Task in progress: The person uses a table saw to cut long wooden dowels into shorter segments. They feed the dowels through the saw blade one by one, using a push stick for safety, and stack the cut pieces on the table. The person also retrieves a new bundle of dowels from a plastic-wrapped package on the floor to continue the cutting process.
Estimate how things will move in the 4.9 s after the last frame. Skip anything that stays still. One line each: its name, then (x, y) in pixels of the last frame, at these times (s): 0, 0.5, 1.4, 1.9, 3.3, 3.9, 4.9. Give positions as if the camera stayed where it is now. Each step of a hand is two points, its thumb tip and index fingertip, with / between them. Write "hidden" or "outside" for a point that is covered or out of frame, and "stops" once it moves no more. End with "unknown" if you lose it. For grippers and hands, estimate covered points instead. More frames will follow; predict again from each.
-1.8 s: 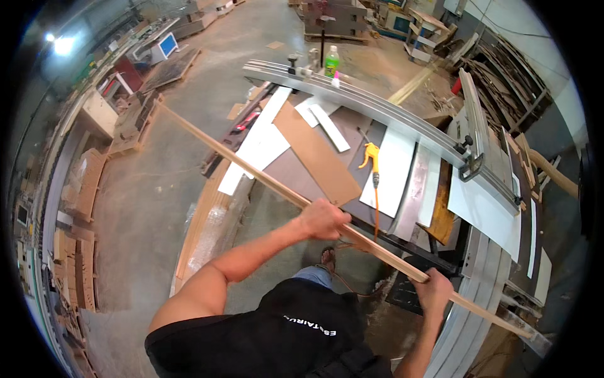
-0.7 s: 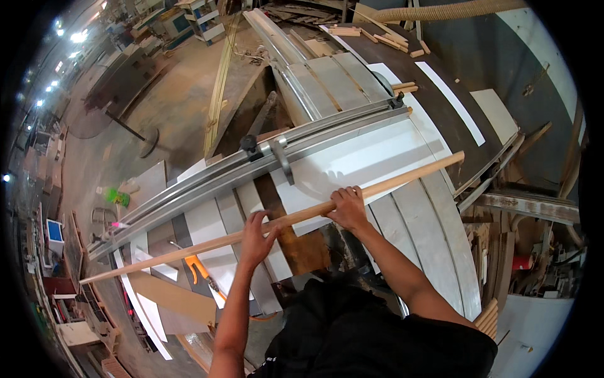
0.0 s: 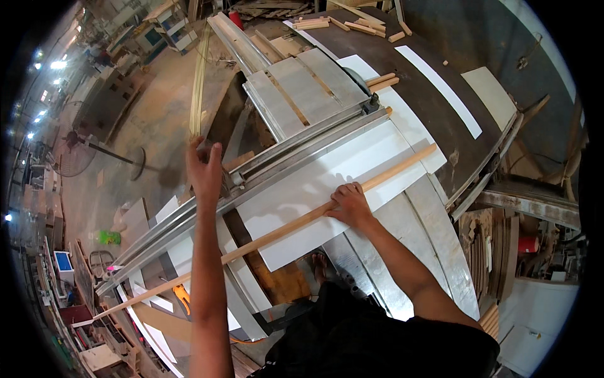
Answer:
long wooden dowel: (278, 233) (279, 222) (262, 193) (269, 190) (279, 182) (278, 182) (270, 186)
left hand: (217, 145)/(206, 140) (294, 230)/(289, 213) (287, 186)/(271, 162) stops
right hand: (327, 215)/(334, 199) (317, 206)/(327, 197) (338, 153)/(345, 143) (361, 136)/(364, 139) (360, 133)/(361, 138) stops

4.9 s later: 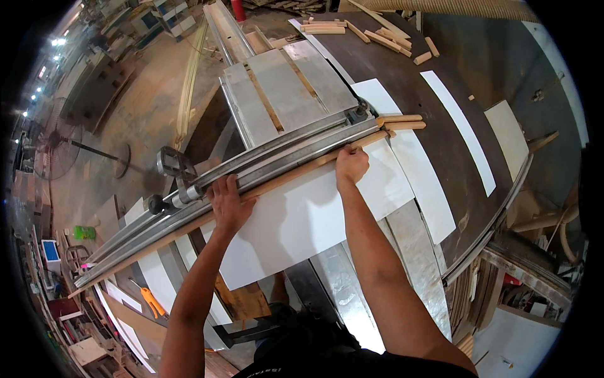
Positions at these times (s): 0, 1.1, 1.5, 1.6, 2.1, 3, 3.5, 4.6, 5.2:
long wooden dowel: (236, 203) (214, 216) (209, 271) (197, 274) (179, 283) hidden hidden (317, 244) (379, 209)
sliding saw table with aluminium fence: (219, 186) (205, 193) (190, 206) stops
left hand: (252, 199)/(235, 175) (255, 202)/(234, 176) (208, 273)/(190, 274) (197, 276)/(187, 281) (159, 275)/(172, 278) unknown
right hand: (349, 145)/(350, 152) (357, 148)/(360, 154) (380, 206)/(381, 209) (392, 211)/(392, 209) (425, 245)/(427, 230) (451, 215)/(445, 173) unknown

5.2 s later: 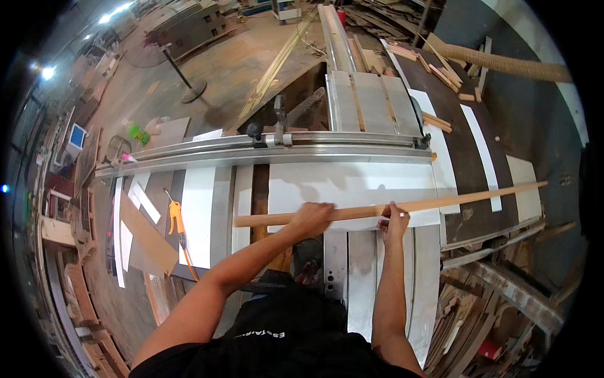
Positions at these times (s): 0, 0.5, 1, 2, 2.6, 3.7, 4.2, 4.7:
long wooden dowel: (415, 206) (443, 185) (439, 176) (428, 171) (419, 168) (423, 169) (425, 174) (431, 165)
metal flip stop: (279, 113) (282, 114) (279, 160) (283, 155) stops
sliding saw table with aluminium fence: (269, 149) (269, 149) (269, 149) (269, 149) (269, 149) (269, 149) (300, 151) (324, 149)
left hand: (330, 219)/(327, 214) (289, 103)/(272, 90) (285, 182)/(272, 171) (342, 182)/(345, 167) (359, 174)/(357, 148) (361, 174)/(356, 147) (402, 179)/(396, 157) (394, 169)/(390, 144)
right hand: (393, 202)/(396, 209) (409, 178)/(424, 185) (390, 176)/(402, 168) (389, 176)/(395, 171) (378, 174)/(386, 169) (461, 174)/(462, 167) (461, 179)/(464, 172) (459, 172)/(463, 164)

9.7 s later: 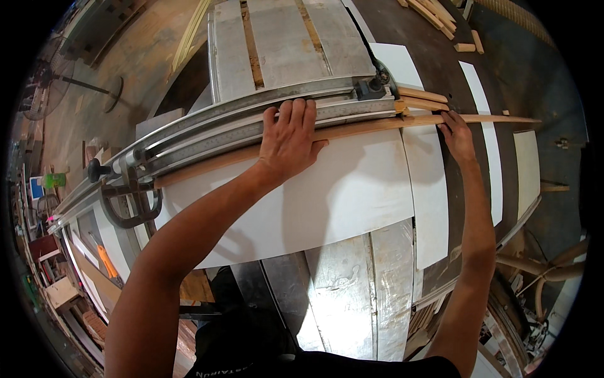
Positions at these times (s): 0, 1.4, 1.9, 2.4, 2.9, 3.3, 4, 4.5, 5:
long wooden dowel: (396, 122) (396, 122) (471, 119) (475, 119) (476, 128) (475, 159) (391, 168) (364, 138) (358, 133)
short wooden dowel segment: hidden hidden hidden (277, 144) (278, 145) (270, 147) (290, 241) (305, 253) (305, 253)
sliding saw table with aluminium fence: (212, 134) (212, 135) (211, 135) (210, 134) (212, 133) (201, 133) (173, 150) stops
right hand: (442, 124)/(443, 112) (442, 124)/(443, 111) (443, 125)/(444, 112) (444, 126)/(446, 111) (450, 143)/(451, 127) (431, 196)/(436, 176) (291, 202)/(302, 181) (308, 172)/(311, 152) (440, 131)/(444, 115)

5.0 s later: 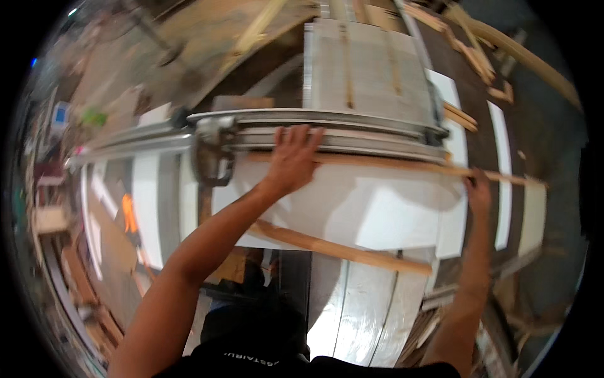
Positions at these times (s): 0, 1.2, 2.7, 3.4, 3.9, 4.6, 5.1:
long wooden dowel: (411, 165) (422, 167) (426, 164) (496, 177) (496, 189) (480, 216) (477, 226)
short wooden dowel segment: hidden hidden hidden (352, 157) (350, 158) (339, 159) (347, 179)
sliding saw table with aluminium fence: (250, 132) (280, 126) (290, 129) (288, 128) (290, 125) (242, 131) (236, 126)
left hand: (319, 164)/(322, 129) (396, 171)/(398, 137) (393, 168)/(393, 134) (392, 167)/(393, 133) (397, 168)/(396, 134) (379, 175)/(388, 152) (356, 187)/(357, 182)
right hand: (469, 180)/(475, 168) (476, 182)/(483, 170) (475, 177)/(481, 167) (474, 177)/(481, 167) (476, 198)/(485, 185) (454, 233)/(461, 218) (445, 249)/(457, 244)

